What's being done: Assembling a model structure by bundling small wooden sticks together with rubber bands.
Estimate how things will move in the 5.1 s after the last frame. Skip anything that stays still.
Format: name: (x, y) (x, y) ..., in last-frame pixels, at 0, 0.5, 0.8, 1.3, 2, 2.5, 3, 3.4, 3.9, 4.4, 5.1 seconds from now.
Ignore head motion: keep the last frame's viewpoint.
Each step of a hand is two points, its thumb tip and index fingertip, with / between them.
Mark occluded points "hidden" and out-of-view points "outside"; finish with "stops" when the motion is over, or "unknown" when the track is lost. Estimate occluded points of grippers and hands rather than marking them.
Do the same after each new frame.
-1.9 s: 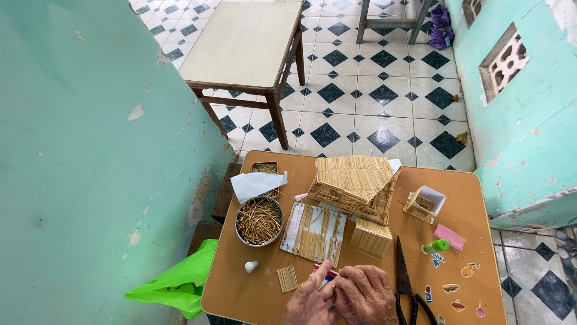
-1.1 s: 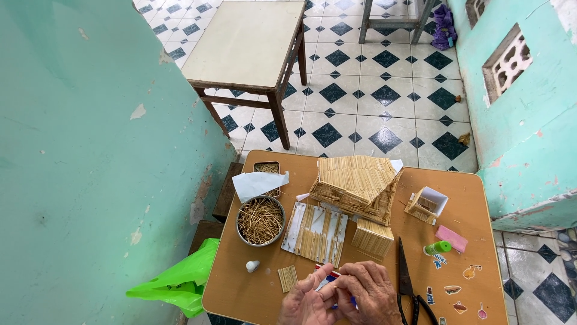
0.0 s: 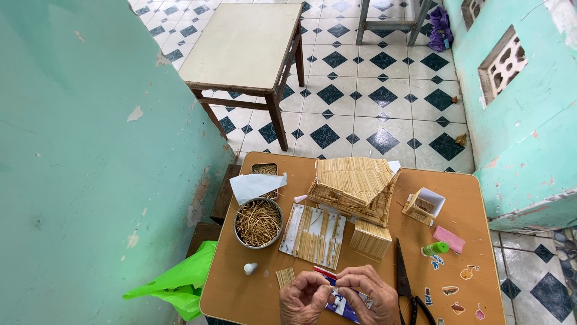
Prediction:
small wooden stick box: (371, 240) (371, 240) (371, 240) (371, 240) (371, 240) (371, 240) (371, 240) (371, 240) (376, 241) (373, 259) (351, 280)
single thin wooden stick: (334, 288) (335, 286) (336, 288) (339, 288) (341, 291) (355, 294) (377, 274) (387, 258) (389, 254) (396, 271) (375, 280)
left hand: (328, 285)/(327, 286) (329, 284)/(329, 284) (331, 286)/(331, 285) (336, 289)/(334, 287) (339, 291)/(340, 289) (351, 293)/(352, 291) (348, 278)/(351, 260) (360, 262)/(353, 228) (361, 260)/(362, 233) (352, 258)/(354, 239) (346, 282)/(348, 258)
right hand: (339, 288)/(337, 285) (340, 288)/(343, 286) (340, 287)/(344, 288) (341, 287)/(346, 289) (344, 292)/(345, 287) (357, 297)/(358, 294) (382, 280)/(380, 277) (390, 263)/(388, 260) (392, 260)/(391, 256) (400, 278)/(396, 274) (386, 286)/(382, 281)

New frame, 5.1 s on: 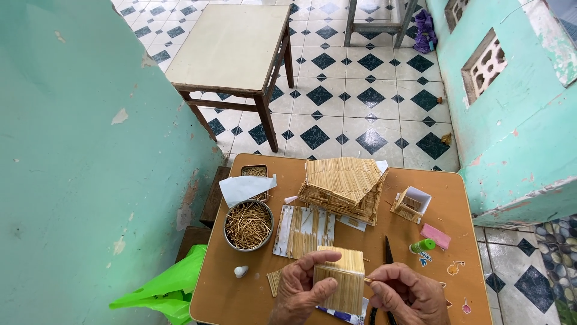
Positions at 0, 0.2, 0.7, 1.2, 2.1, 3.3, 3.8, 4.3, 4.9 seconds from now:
single thin wooden stick: (365, 279) (351, 277) (343, 278) stops
left hand: (336, 282)/(338, 257) (338, 287)/(338, 264) (334, 286)/(334, 265) stops
right hand: (375, 284)/(372, 280) (365, 282)/(369, 282) (361, 282)/(365, 282) (359, 280)/(362, 280) (365, 276)/(360, 277) (372, 280)/(364, 281) (358, 283)/(365, 281) stops

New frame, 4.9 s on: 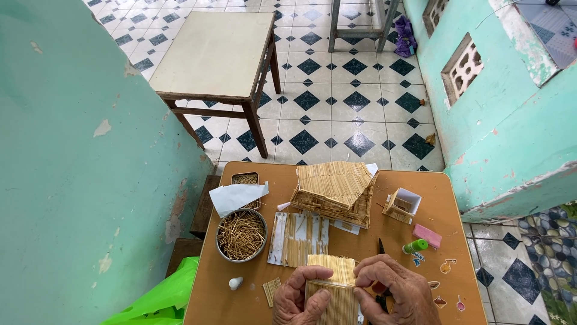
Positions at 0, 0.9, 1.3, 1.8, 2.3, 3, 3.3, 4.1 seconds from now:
right hand: (354, 288)/(362, 288) (356, 284)/(361, 289) (356, 292)/(357, 289) (362, 284)/(355, 285) (356, 283)/(357, 283) (356, 279)/(349, 282) (352, 280)/(351, 283) (351, 281)/(345, 285)

